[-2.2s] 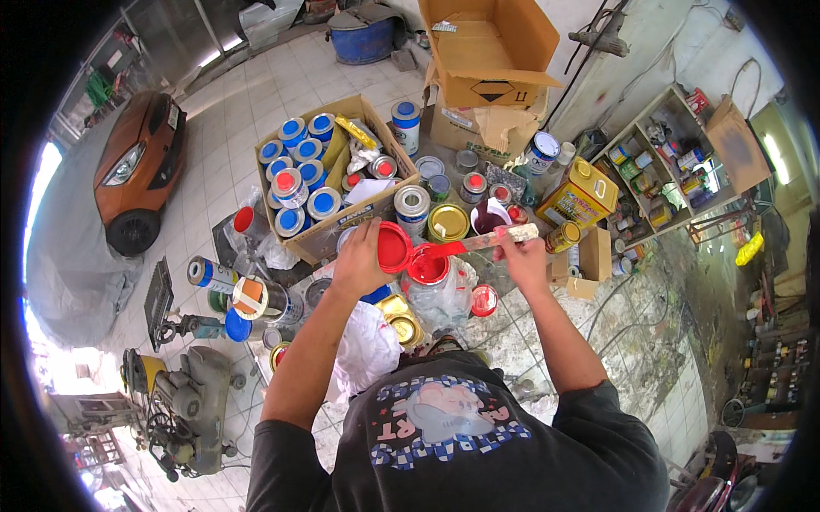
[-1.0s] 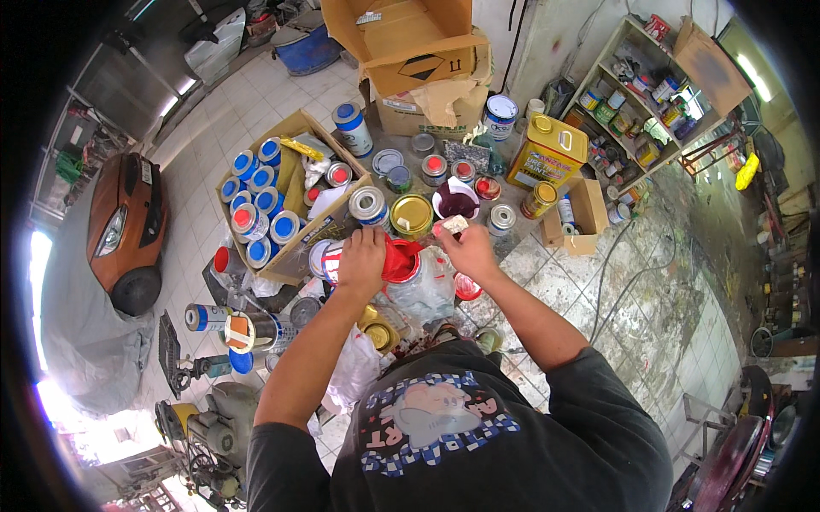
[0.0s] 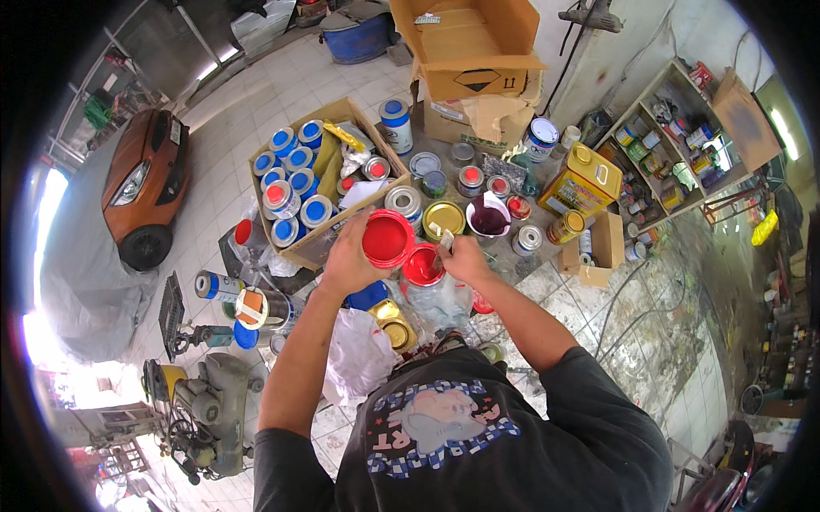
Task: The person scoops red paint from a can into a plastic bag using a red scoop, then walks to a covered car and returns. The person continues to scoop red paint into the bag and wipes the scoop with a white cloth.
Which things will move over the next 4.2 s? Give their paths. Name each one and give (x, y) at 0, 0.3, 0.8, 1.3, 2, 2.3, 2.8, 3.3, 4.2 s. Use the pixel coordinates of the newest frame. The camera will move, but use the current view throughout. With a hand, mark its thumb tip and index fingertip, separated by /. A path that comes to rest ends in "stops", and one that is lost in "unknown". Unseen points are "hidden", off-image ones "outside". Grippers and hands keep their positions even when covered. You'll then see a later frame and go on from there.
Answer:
open red paint can with white label: (386, 242) (357, 234) (343, 238) stops
paint-coated stirring stick: (441, 252) (440, 247) (434, 250) (438, 246) (437, 252) (437, 255) (431, 251) (436, 244) (472, 255)
left hand: (391, 266)/(369, 210) (367, 255)/(332, 208) (353, 254)/(314, 218) (357, 254)/(316, 216) (361, 261)/(306, 219) (357, 260)/(304, 223) (355, 260)/(306, 226) (352, 260)/(305, 230) (378, 289)/(371, 279)
right hand: (435, 248)/(443, 253) (433, 248)/(445, 253) (434, 246)/(442, 252) (433, 247)/(445, 253) (434, 248)/(442, 252) (434, 253)/(441, 255) (426, 254)/(437, 255) (428, 247)/(441, 245) (491, 244)/(488, 250)

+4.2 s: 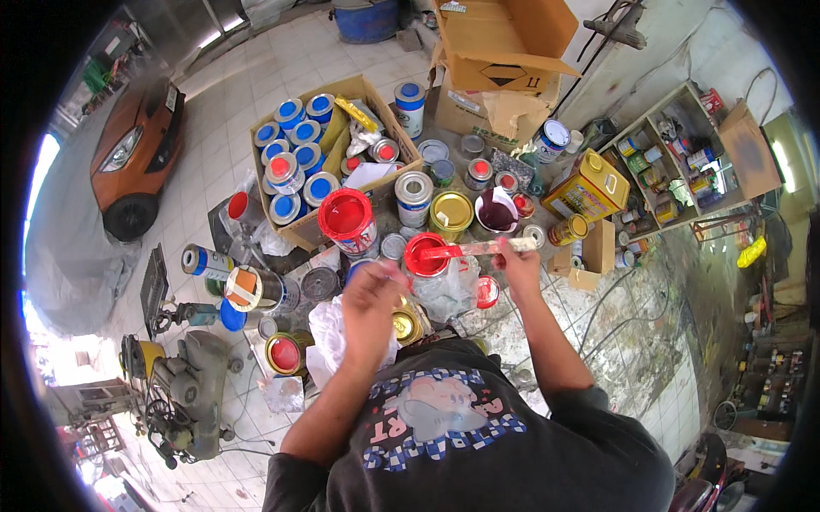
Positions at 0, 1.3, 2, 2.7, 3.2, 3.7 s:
paint-coated stirring stick: (479, 248) (462, 223) (467, 251) (438, 301) stops
left hand: (390, 277)/(383, 265) (397, 348)/(406, 343) (435, 327)/(451, 328) (443, 308)/(448, 306) stops
right hand: (500, 239)/(496, 244) (458, 217)/(463, 231) (476, 247)/(474, 246) (465, 326)/(459, 312) (481, 311)/(488, 291) (481, 305)/(487, 288)

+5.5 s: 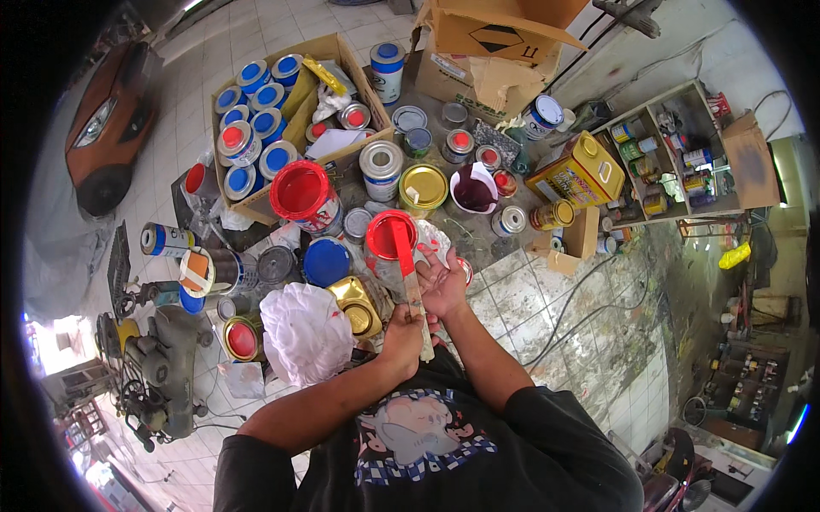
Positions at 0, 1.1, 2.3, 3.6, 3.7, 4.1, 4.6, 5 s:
open red paint can with white label: (306, 198) (306, 198) (300, 194) (364, 210) (367, 210) (368, 214) (370, 215) (372, 208)
paint-coated stirring stick: (413, 288) (414, 268) (408, 230) (433, 212) (433, 211) (427, 210) (424, 209) (416, 214)
left hand: (422, 315)/(422, 313) (423, 281)/(431, 283) (326, 219)/(285, 175) (356, 240)/(370, 181) (358, 240)/(374, 183) (358, 239)/(379, 186) (362, 241)/(381, 187) (364, 238)/(372, 176)
right hand: (454, 246)/(421, 247) (447, 270)/(432, 237) (402, 231)/(409, 228) (425, 218)/(436, 219) (424, 216)/(435, 217) (423, 214)/(432, 216) (419, 215)/(429, 216) (411, 224)/(419, 220)

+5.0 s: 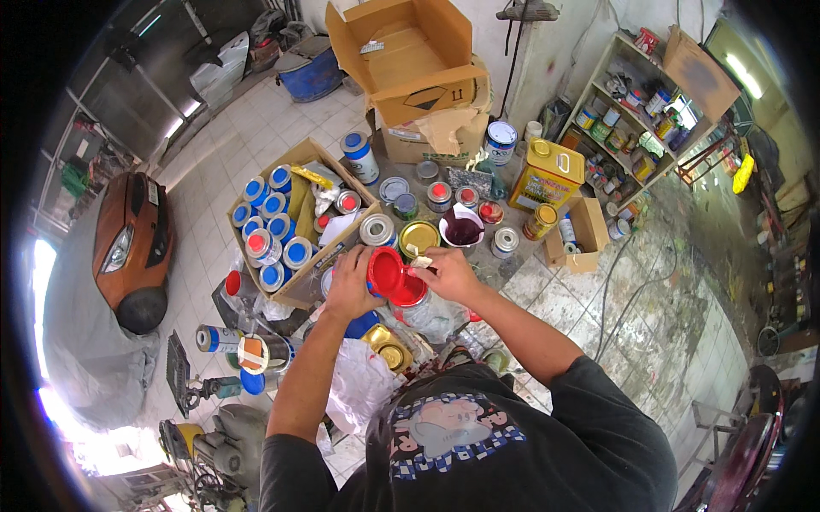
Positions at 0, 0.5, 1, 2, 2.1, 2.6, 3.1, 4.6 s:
open red paint can with white label: (381, 271) (338, 259) (305, 276) (264, 422) (269, 408) (277, 409) (279, 408) (270, 409)
paint-coated stirring stick: (415, 265) (417, 279) (412, 270) (422, 265) (429, 253) (426, 257) (421, 253) (413, 259)
left hand: (383, 298)/(373, 247) (355, 278)/(318, 243) (327, 293)/(285, 267) (280, 424)/(247, 419) (284, 420)/(252, 411) (293, 421)/(263, 405) (295, 425)/(269, 406) (394, 403)/(369, 364)

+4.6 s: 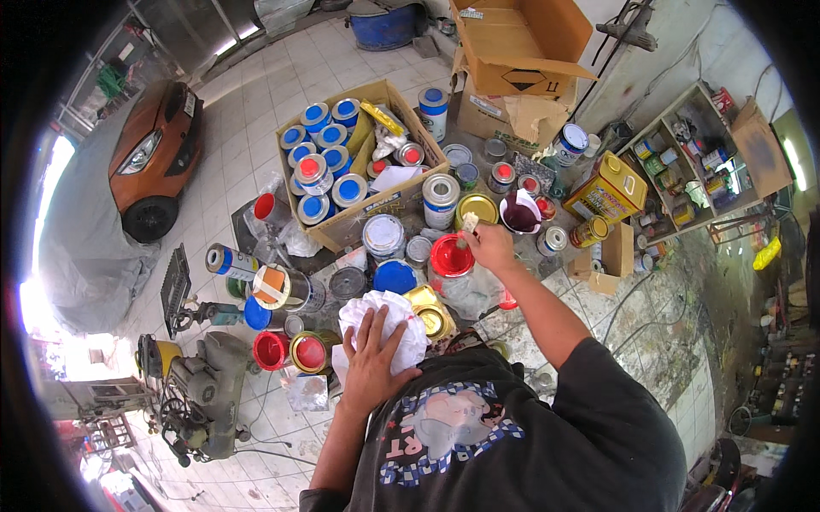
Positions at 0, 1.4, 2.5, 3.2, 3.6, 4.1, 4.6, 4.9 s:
paint-coated stirring stick: (466, 230) (485, 240) (506, 243) (499, 242) (461, 247) (440, 255) (434, 262) (433, 261)
right hand: (455, 240)/(471, 244) (487, 234)/(489, 243) (535, 234)/(526, 242) (518, 234)/(513, 241) (455, 252)/(455, 245) (451, 267)/(452, 250) (519, 293)/(514, 276) (514, 305)/(507, 290)

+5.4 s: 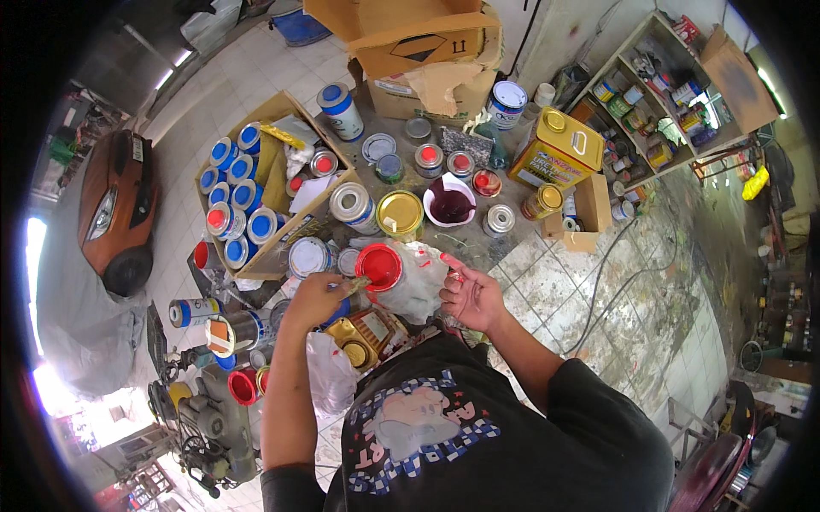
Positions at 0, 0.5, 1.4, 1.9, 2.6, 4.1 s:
paint-coated stirring stick: (351, 287) (329, 286) stops
left hand: (344, 289)/(343, 289) (296, 300)/(301, 297) (292, 310)/(301, 301) (294, 308)/(304, 301) (294, 311)/(305, 303) (304, 305)/(312, 300)
right hand: (467, 266)/(449, 259) (441, 264)/(420, 265) (432, 253)/(407, 269) (438, 243)/(404, 260) (440, 251)/(401, 259) (426, 253)/(365, 264)

